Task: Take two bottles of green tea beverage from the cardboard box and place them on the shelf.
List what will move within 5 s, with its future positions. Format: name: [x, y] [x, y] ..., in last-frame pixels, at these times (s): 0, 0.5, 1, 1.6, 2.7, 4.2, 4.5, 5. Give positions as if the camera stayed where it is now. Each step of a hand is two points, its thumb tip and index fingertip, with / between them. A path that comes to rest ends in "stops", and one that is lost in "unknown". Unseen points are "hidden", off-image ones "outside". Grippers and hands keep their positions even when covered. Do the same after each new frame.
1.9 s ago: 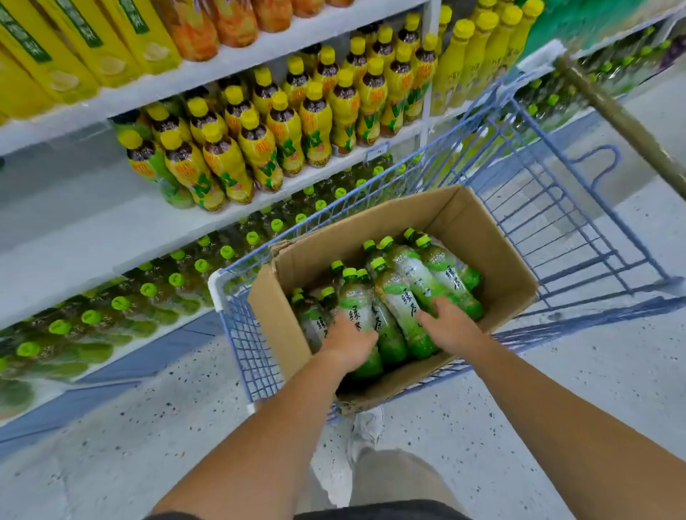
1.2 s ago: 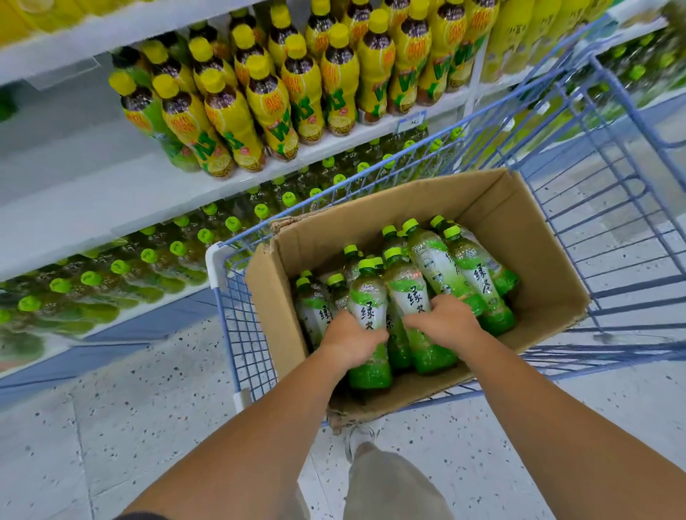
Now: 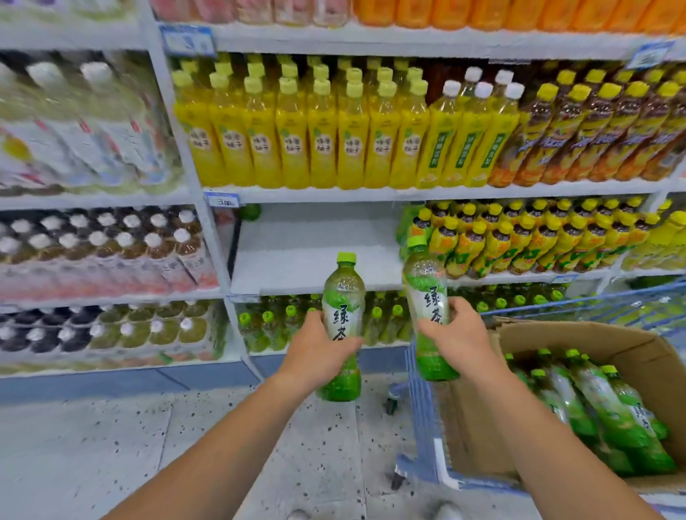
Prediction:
green tea bottle: [343, 326] [268, 257] [273, 248] [275, 241] [269, 202] [269, 192] [268, 193] [268, 210]
green tea bottle: [429, 308] [336, 259] [319, 247] [313, 242] [297, 199] [291, 187] [290, 189] [291, 208]
left hand: [358, 336]/[333, 321] [289, 275]/[265, 262] [287, 262]/[274, 253] [288, 250]/[277, 237] [279, 222]/[274, 219] [274, 211]/[268, 218] [274, 213]/[270, 217] [277, 237]/[271, 231]
right hand: [411, 320]/[427, 305] [329, 281]/[338, 265] [309, 261]/[320, 244] [305, 250]/[315, 238] [294, 217]/[301, 206] [292, 206]/[297, 196] [292, 207]/[302, 198] [306, 233]/[310, 229]

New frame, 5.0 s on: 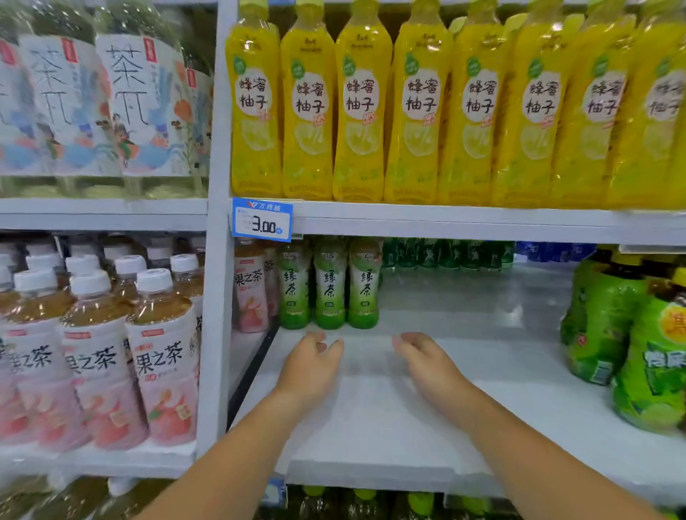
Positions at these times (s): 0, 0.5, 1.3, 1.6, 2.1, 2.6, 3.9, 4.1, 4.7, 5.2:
left hand: [340, 339]/[327, 334] [359, 382]/[344, 396] unknown
right hand: [396, 336]/[399, 337] [436, 385]/[440, 392] unknown

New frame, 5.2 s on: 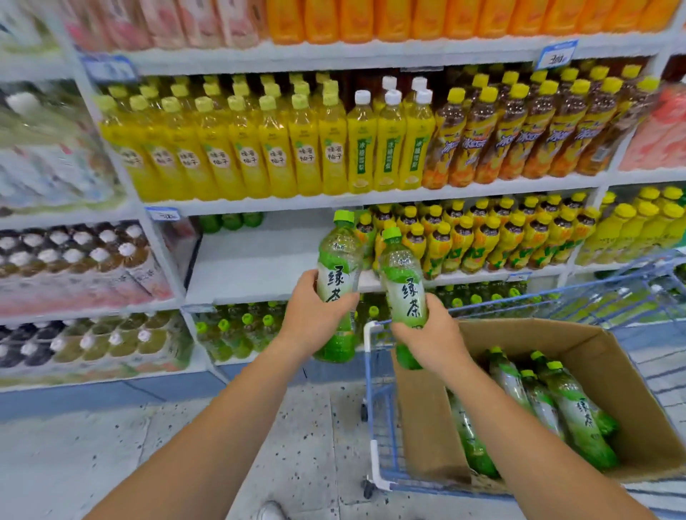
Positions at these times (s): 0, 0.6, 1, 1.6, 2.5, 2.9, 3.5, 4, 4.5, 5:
green tea bottle: [339, 285] [240, 273] [249, 262] [262, 250] [268, 227] [269, 212] [272, 202] [270, 200] [270, 202] [266, 218]
green tea bottle: [404, 297] [267, 248] [278, 252] [290, 254] [291, 235] [292, 216] [292, 203] [291, 200] [291, 200] [289, 215]
left hand: [349, 295]/[332, 281] [231, 275]/[216, 259] [251, 268]/[238, 256] [271, 263]/[259, 250] [276, 250]/[266, 238] [277, 232]/[266, 220] [278, 216]/[265, 208] [278, 216]/[267, 211] [273, 218]/[269, 218] [272, 239]/[264, 234]
right hand: [384, 321]/[399, 298] [261, 271]/[271, 255] [273, 269]/[283, 253] [282, 264]/[295, 251] [289, 256]/[293, 242] [291, 234]/[297, 221] [291, 218]/[298, 209] [290, 215]/[297, 204] [292, 216]/[296, 207] [295, 226]/[297, 228]

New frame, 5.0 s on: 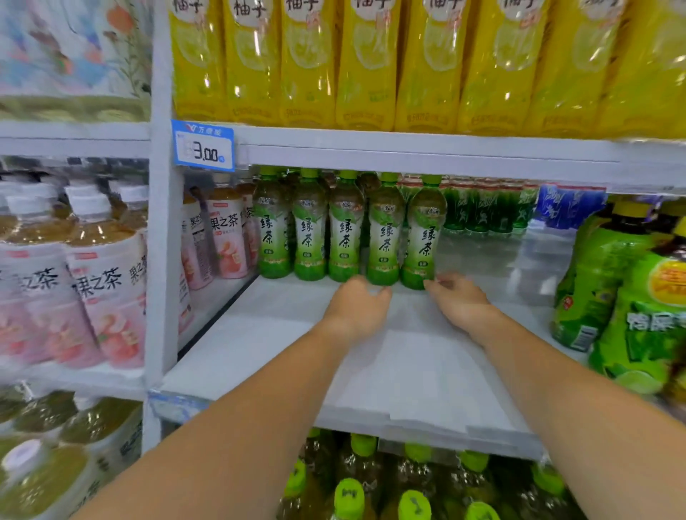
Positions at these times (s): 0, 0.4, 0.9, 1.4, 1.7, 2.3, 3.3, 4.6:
left hand: [387, 287]/[366, 281] [379, 314]/[362, 304] [408, 385]/[382, 389] unknown
right hand: [425, 280]/[430, 284] [423, 319]/[426, 315] [526, 411]/[509, 409] unknown

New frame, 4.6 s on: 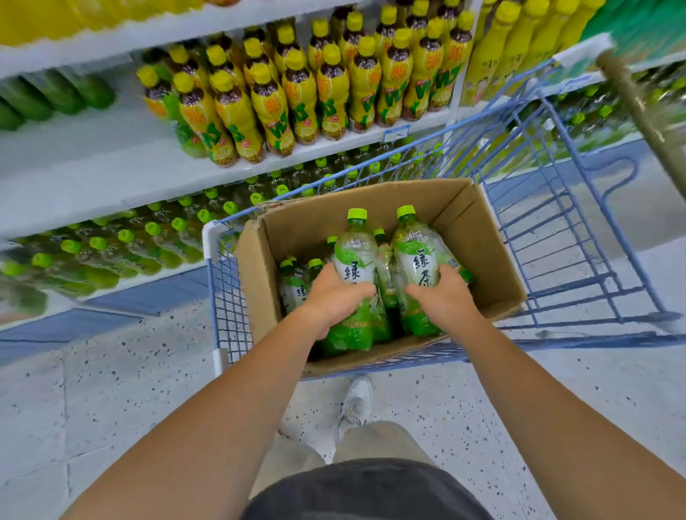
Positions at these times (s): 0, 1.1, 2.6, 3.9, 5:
green tea bottle: [357, 279] outside [20, 137] [87, 82] [95, 57]
green tea bottle: [418, 271] outside [94, 128] [127, 77] [134, 49]
left hand: [372, 287]/[363, 274] outside [72, 153]/[44, 135] [127, 118]/[114, 114] [132, 88]/[117, 91]
right hand: [404, 286]/[416, 278] outside/[10, 233] [104, 149]/[116, 128] [149, 112]/[152, 97] [152, 84]/[156, 66]

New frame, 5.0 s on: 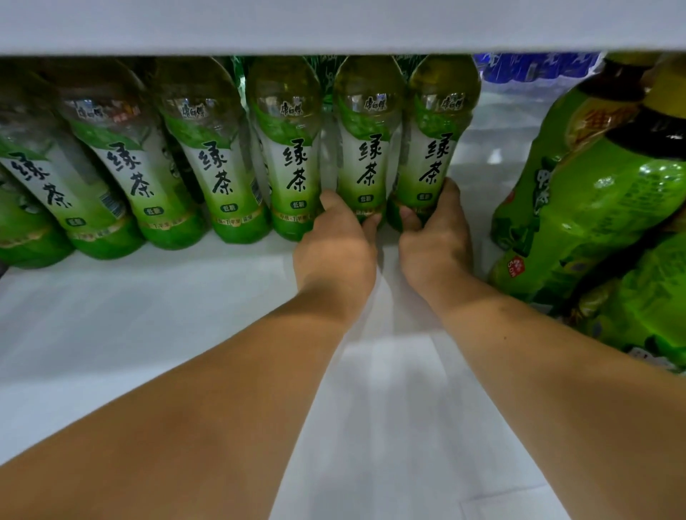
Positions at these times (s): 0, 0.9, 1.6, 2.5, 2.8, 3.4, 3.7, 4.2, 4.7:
green tea bottle: [368, 142] [367, 133] [353, 199] stops
green tea bottle: [434, 142] [434, 129] [432, 197] stops
left hand: [373, 211]/[342, 212] [366, 222]/[340, 207] [316, 288]/[295, 270] unknown
right hand: [408, 208]/[426, 180] [409, 208]/[426, 195] [404, 296]/[409, 280] unknown

